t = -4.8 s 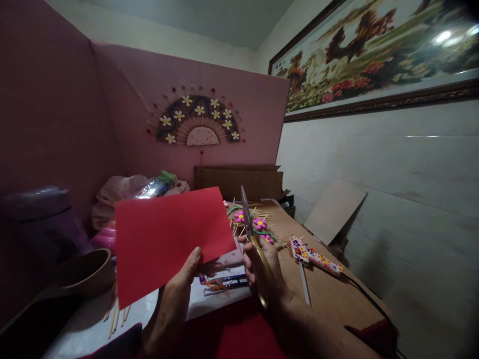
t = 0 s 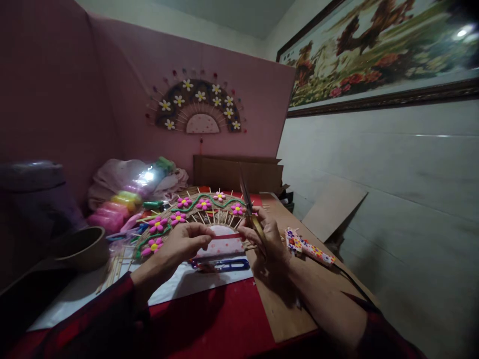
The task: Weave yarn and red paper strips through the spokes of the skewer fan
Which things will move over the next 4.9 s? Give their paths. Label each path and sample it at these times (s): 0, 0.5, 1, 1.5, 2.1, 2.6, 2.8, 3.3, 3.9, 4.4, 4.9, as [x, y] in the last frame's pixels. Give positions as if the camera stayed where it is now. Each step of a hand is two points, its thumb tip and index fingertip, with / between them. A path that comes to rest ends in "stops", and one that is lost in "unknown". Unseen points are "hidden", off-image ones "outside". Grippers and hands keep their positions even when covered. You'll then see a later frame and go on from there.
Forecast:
gold-handled scissors: [251, 216] [242, 223] [239, 230] [239, 225] [232, 229] [226, 239] [224, 243] stops
narrow red paper strip: [226, 236] [221, 238] [220, 239] [217, 234] [216, 237] [181, 205] stops
left hand: [215, 238]/[213, 238] [209, 240]/[212, 239] [213, 238]/[214, 236] [221, 238]/[222, 245] [219, 234]/[218, 248] [188, 207]/[187, 214] stops
right hand: [239, 228]/[245, 213] [231, 241]/[238, 219] [230, 246]/[234, 226] [227, 243]/[236, 224] [221, 248]/[228, 230] [231, 253]/[223, 247] [225, 263]/[221, 253] [226, 262]/[221, 253] stops

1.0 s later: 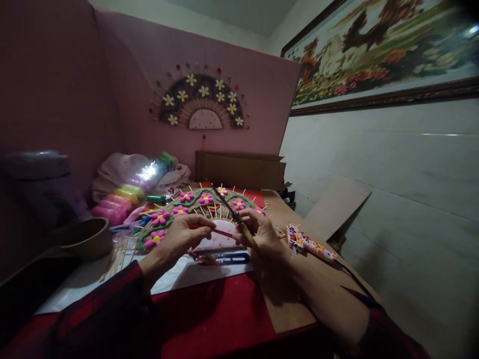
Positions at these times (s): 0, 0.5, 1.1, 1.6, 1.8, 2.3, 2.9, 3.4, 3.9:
gold-handled scissors: [241, 223] [241, 218] [235, 222] [228, 232] [226, 236] stops
narrow red paper strip: [222, 232] [220, 228] [218, 231] [185, 198] stops
left hand: [215, 230]/[216, 229] [223, 230]/[224, 238] [222, 227]/[220, 240] [191, 199]/[190, 207] stops
right hand: [232, 239]/[236, 220] [229, 235]/[238, 218] [223, 240]/[230, 224] [233, 244]/[225, 240] [228, 254]/[223, 246] stops

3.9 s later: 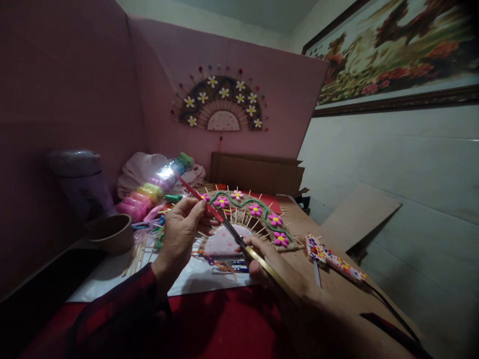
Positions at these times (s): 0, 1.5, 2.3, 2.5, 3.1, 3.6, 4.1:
left hand: [208, 201]/[206, 209] [209, 202]/[208, 210] [208, 204]/[206, 210] [209, 203]/[206, 210] [210, 205]/[209, 213] [216, 209]/[214, 218] [216, 211]/[213, 219]
right hand: [254, 266]/[240, 255] [247, 268]/[242, 258] [237, 274]/[246, 259] [236, 275]/[246, 262] [247, 268]/[241, 258] [247, 271]/[241, 259] [240, 270]/[239, 259]

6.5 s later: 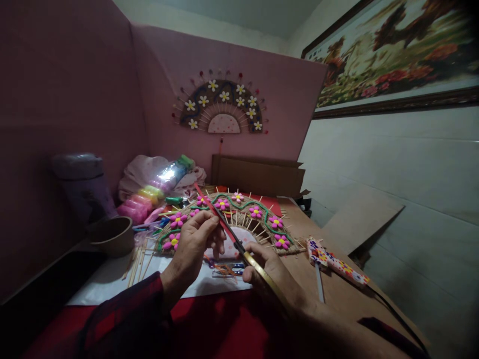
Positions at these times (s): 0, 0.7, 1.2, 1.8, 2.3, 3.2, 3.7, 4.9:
gold-handled scissors: [242, 251] [243, 251] [247, 248] [264, 241] [297, 234] [282, 209] [283, 208] [307, 213]
narrow red paper strip: [213, 211] [214, 210] [213, 209] [207, 205] [203, 200] [215, 210] stops
left hand: [221, 217]/[219, 228] [221, 217]/[218, 226] [220, 217]/[216, 224] [213, 212]/[210, 220] [211, 210]/[208, 219] [220, 217]/[217, 229] stops
right hand: [236, 273]/[240, 263] [234, 274]/[242, 265] [236, 266]/[243, 263] [252, 258]/[259, 244] [292, 245]/[293, 233] [284, 193]/[284, 195] [241, 225]/[235, 212] [325, 221]/[316, 219]

